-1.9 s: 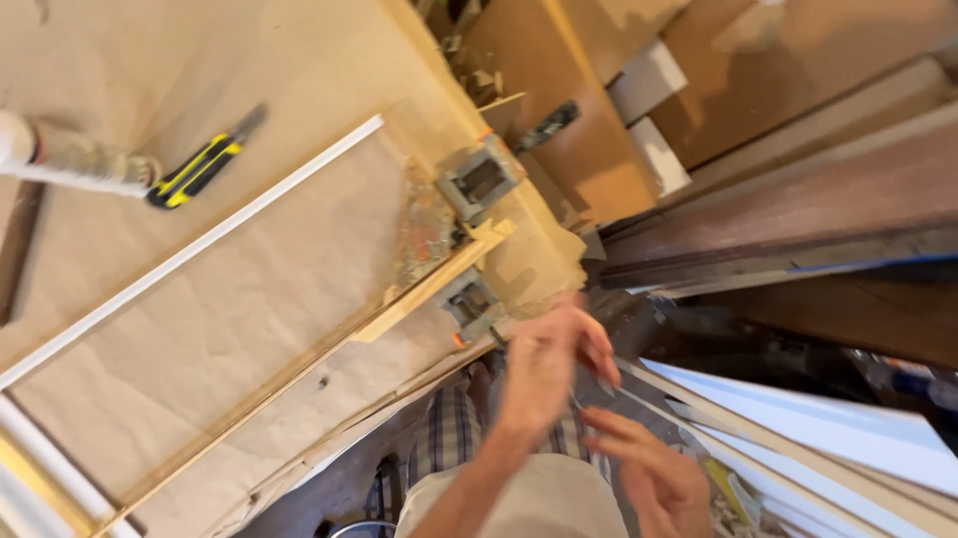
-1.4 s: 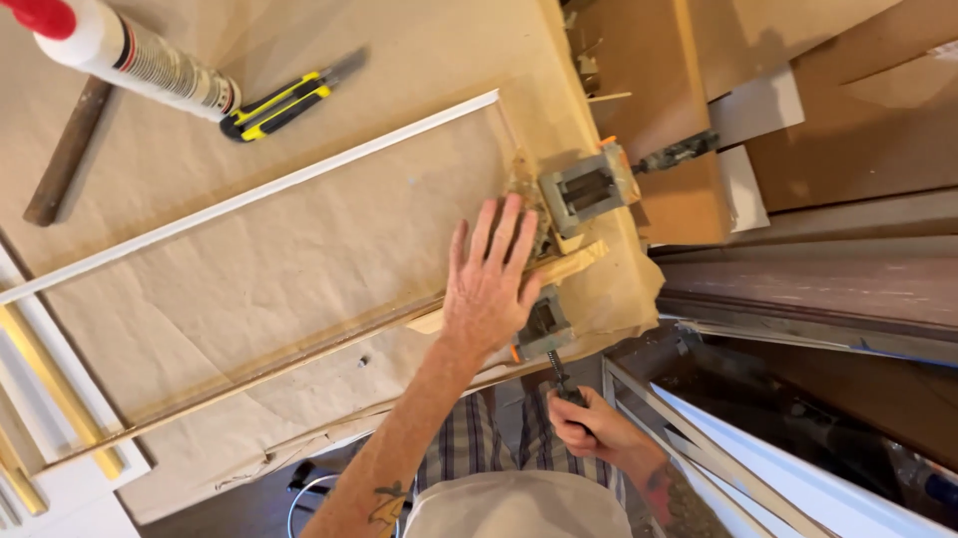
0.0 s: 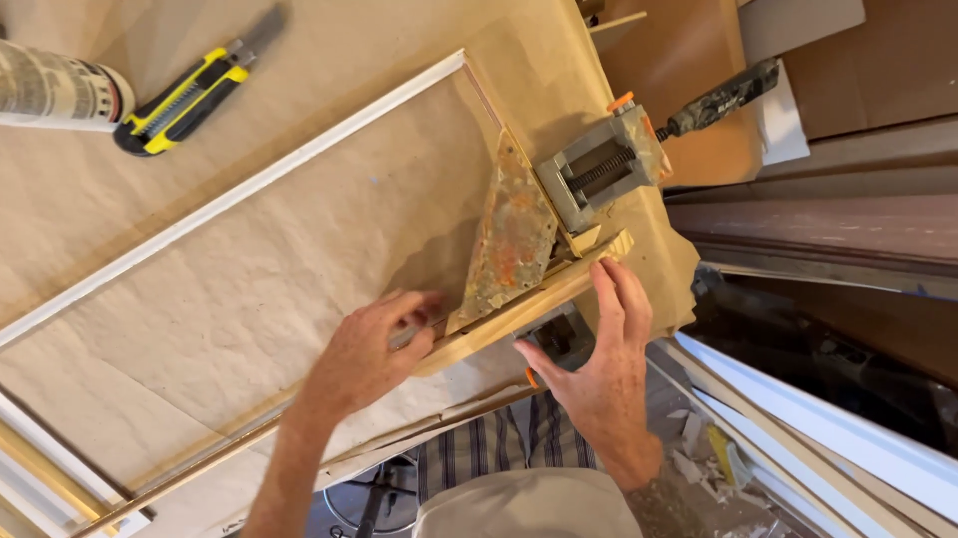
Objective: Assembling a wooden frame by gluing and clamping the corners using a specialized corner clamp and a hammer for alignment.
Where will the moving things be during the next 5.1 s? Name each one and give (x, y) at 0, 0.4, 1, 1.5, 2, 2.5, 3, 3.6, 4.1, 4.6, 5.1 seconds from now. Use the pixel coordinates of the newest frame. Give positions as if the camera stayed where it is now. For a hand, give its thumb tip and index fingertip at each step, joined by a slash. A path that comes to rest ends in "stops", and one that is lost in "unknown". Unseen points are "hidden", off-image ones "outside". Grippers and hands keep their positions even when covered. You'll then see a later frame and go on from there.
short mitred pine block: (521, 311) (522, 305) (502, 322) (509, 323) (508, 326) (507, 323) (501, 324) (488, 325) (488, 324) (498, 319) (490, 325)
corner clamp screw with black handle: hidden hidden hidden hidden hidden hidden hidden (597, 422) (600, 415) (623, 416) (623, 416)
thin rectangular wooden frame: (284, 291) (298, 279) (312, 275) (319, 276) (319, 275) (323, 272) (321, 273) (309, 275) (308, 275) (319, 272) (305, 272)
left hand: (432, 324)/(442, 295) (433, 333)/(454, 319) (434, 335)/(454, 317) (435, 336)/(453, 318) (436, 332)/(449, 313) (432, 335)/(448, 305) (430, 333)/(446, 306) (429, 337)/(445, 317) (431, 334)/(449, 317) (432, 334)/(448, 318) (439, 338)/(446, 310)
right hand: (518, 340)/(589, 266) (516, 337)/(594, 264) (520, 330)/(554, 289) (526, 330)/(551, 294) (523, 330)/(548, 295) (523, 330)/(552, 294) (518, 332)/(551, 293) (592, 440)/(595, 468) (590, 445)/(594, 407) (570, 269)/(588, 254) (571, 282)/(603, 261)

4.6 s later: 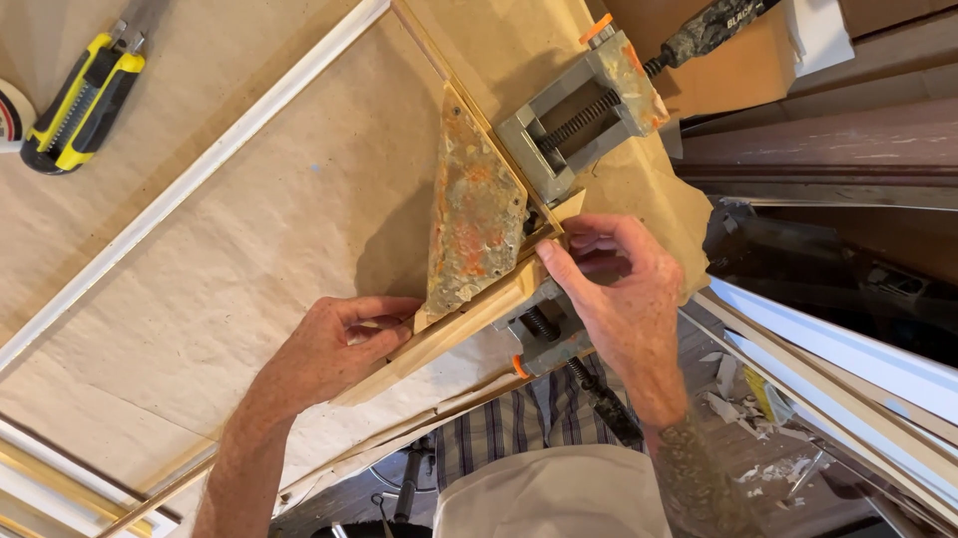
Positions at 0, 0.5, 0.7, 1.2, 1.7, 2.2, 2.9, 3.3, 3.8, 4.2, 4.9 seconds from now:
right hand: (544, 248)/(564, 228) (545, 265)/(585, 234) (509, 310)/(579, 258) (514, 300)/(571, 258) (528, 312)/(532, 279) (541, 294)/(501, 290) (600, 436)/(614, 416) (599, 431)/(610, 398) (597, 426)/(602, 390) (612, 409)/(603, 373) (573, 253)/(596, 268)

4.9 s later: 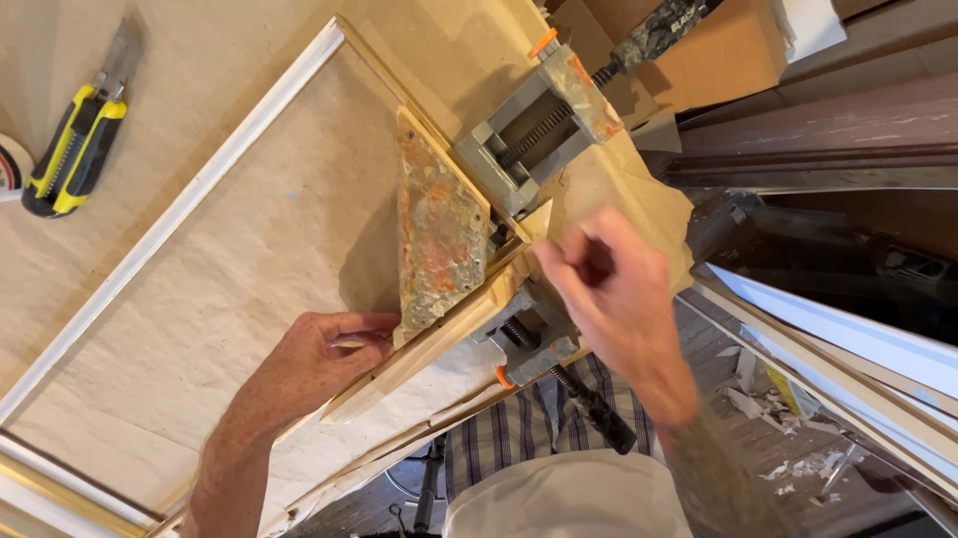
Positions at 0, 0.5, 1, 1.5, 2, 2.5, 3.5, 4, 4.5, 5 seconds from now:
short mitred pine block: (442, 333) (437, 336) (438, 336) (439, 335) (471, 278) stops
corner clamp screw with black handle: (597, 411) (592, 413) (587, 411) (590, 411) (589, 408) (586, 407) (574, 406) (571, 392) (572, 379) (580, 383)
thin rectangular wooden frame: (250, 296) (248, 296) (248, 298) (249, 300) (231, 318) stops
left hand: (387, 351)/(409, 328) (383, 351)/(405, 331) (386, 352)/(407, 328) (382, 352)/(406, 329) (396, 309)/(387, 291) (552, 314)/(525, 223) (533, 313)/(450, 217) (558, 286)/(452, 192) (560, 269)/(459, 176) (560, 275)/(450, 180)
right hand: (548, 261)/(571, 275) (587, 445)/(607, 403) (606, 420)/(589, 387) (607, 409)/(568, 414) (574, 415)/(572, 381) (568, 421)/(572, 386) (561, 418)/(559, 379) (543, 394)/(564, 397) (551, 409)/(568, 390) (550, 412)/(605, 416)

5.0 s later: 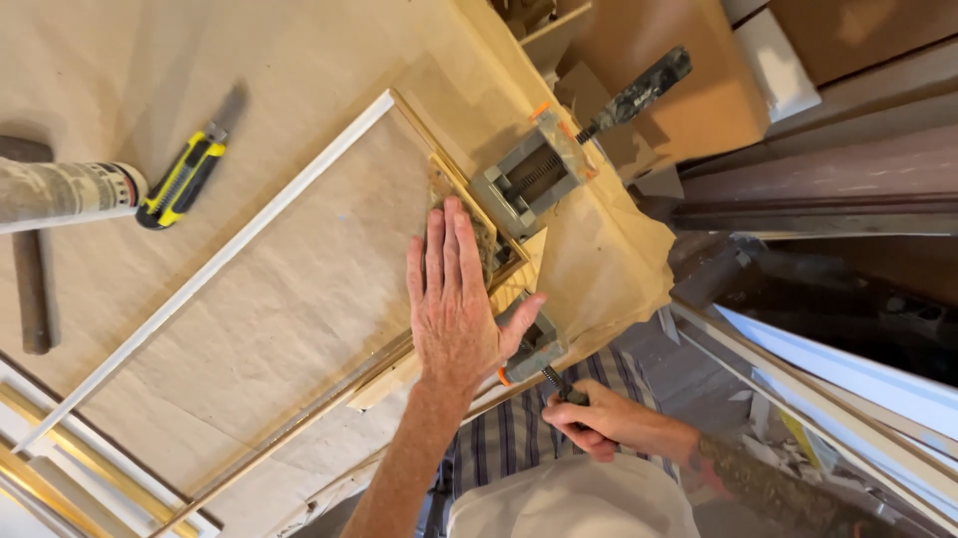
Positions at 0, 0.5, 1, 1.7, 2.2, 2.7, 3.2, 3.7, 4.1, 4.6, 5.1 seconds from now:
small dark metal piece: hidden hidden hidden (359, 416) (359, 416) (359, 416) (359, 416) (387, 437) (412, 456) outside outside
left hand: (547, 292)/(461, 215) (573, 324)/(566, 220) (528, 305)/(466, 230) (522, 416)/(459, 345) outside outside outside (376, 416)/(362, 414) (399, 484)/(401, 466) outside outside
right hand: (543, 419)/(591, 424) (550, 403)/(565, 423) (555, 408)/(574, 429) (571, 403)/(558, 410) outside outside outside/(385, 511) outside/(453, 531) (419, 522)/(378, 501) outside outside

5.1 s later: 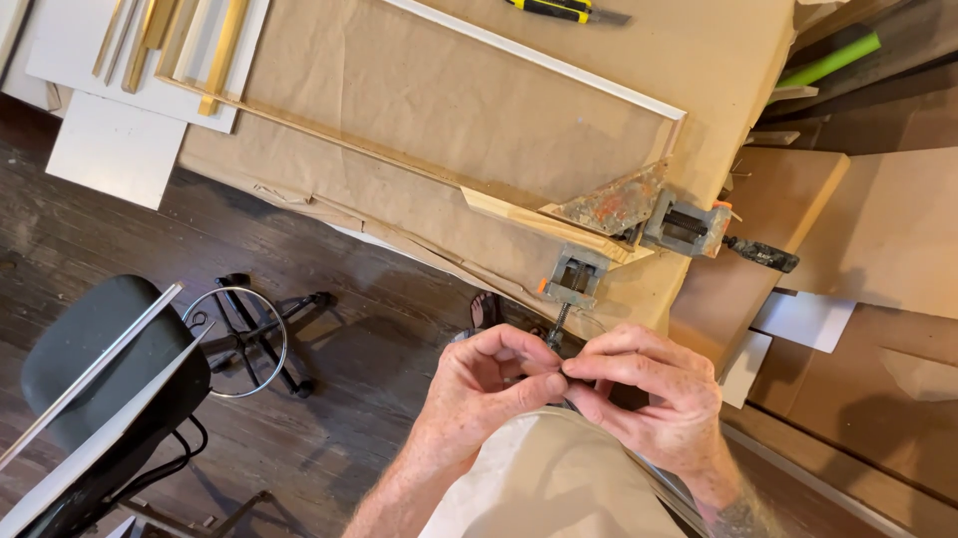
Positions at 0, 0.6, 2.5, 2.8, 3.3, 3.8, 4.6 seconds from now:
wooden-handled hammer: hidden hidden outside outside (675, 173) (753, 305) (821, 324)
small dark metal piece: (564, 369) (545, 347) (437, 218) stops
left hand: (561, 386)/(551, 367) (540, 343)/(537, 331) outside outside (633, 309)/(614, 279) (704, 367)/(704, 365) (631, 247)/(630, 253)
right hand: (564, 387)/(569, 366) (535, 353)/(548, 335) (588, 310)/(588, 317) (552, 192)/(535, 182) (608, 264)/(606, 255) (710, 370)/(703, 369) (797, 361)/(800, 354)

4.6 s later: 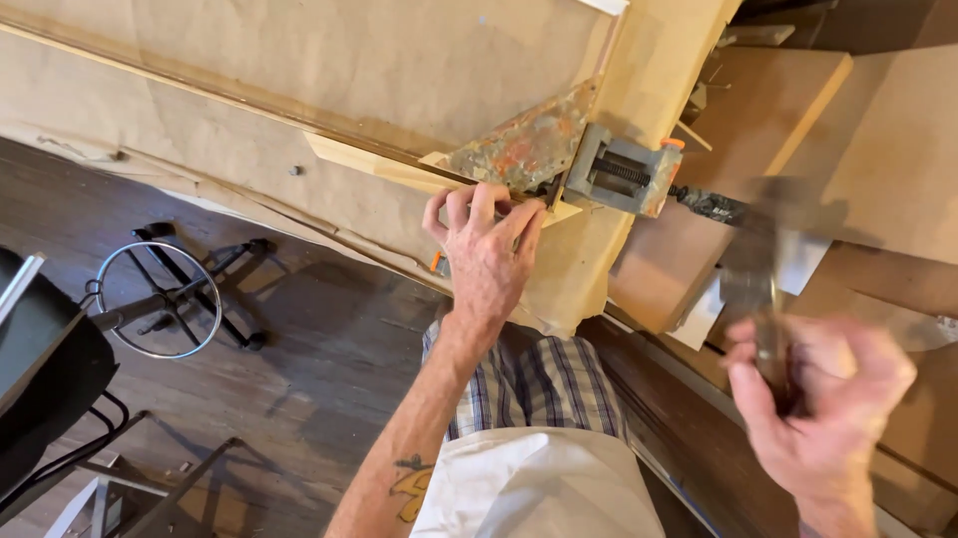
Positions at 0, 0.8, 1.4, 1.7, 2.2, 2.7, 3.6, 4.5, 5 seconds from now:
wooden-handled hammer: (769, 306) (699, 340) (643, 298) (622, 285) (616, 285) (615, 284) (736, 332) (691, 294) (611, 287)
left hand: (540, 206)/(538, 213) (537, 202)/(542, 215) (532, 205)/(538, 215) (535, 205)/(536, 216) (533, 210)/(536, 213) (531, 212)/(537, 213) (553, 237)/(535, 130) (542, 224)/(536, 125) (538, 227)/(533, 125)
right hand: (731, 359)/(737, 347) (680, 376)/(668, 369) (653, 368)/(663, 313) (634, 356)/(645, 300) (626, 356)/(637, 300) (625, 356)/(636, 300) (696, 427)/(682, 394) (688, 408)/(680, 377) (636, 367)/(639, 359)

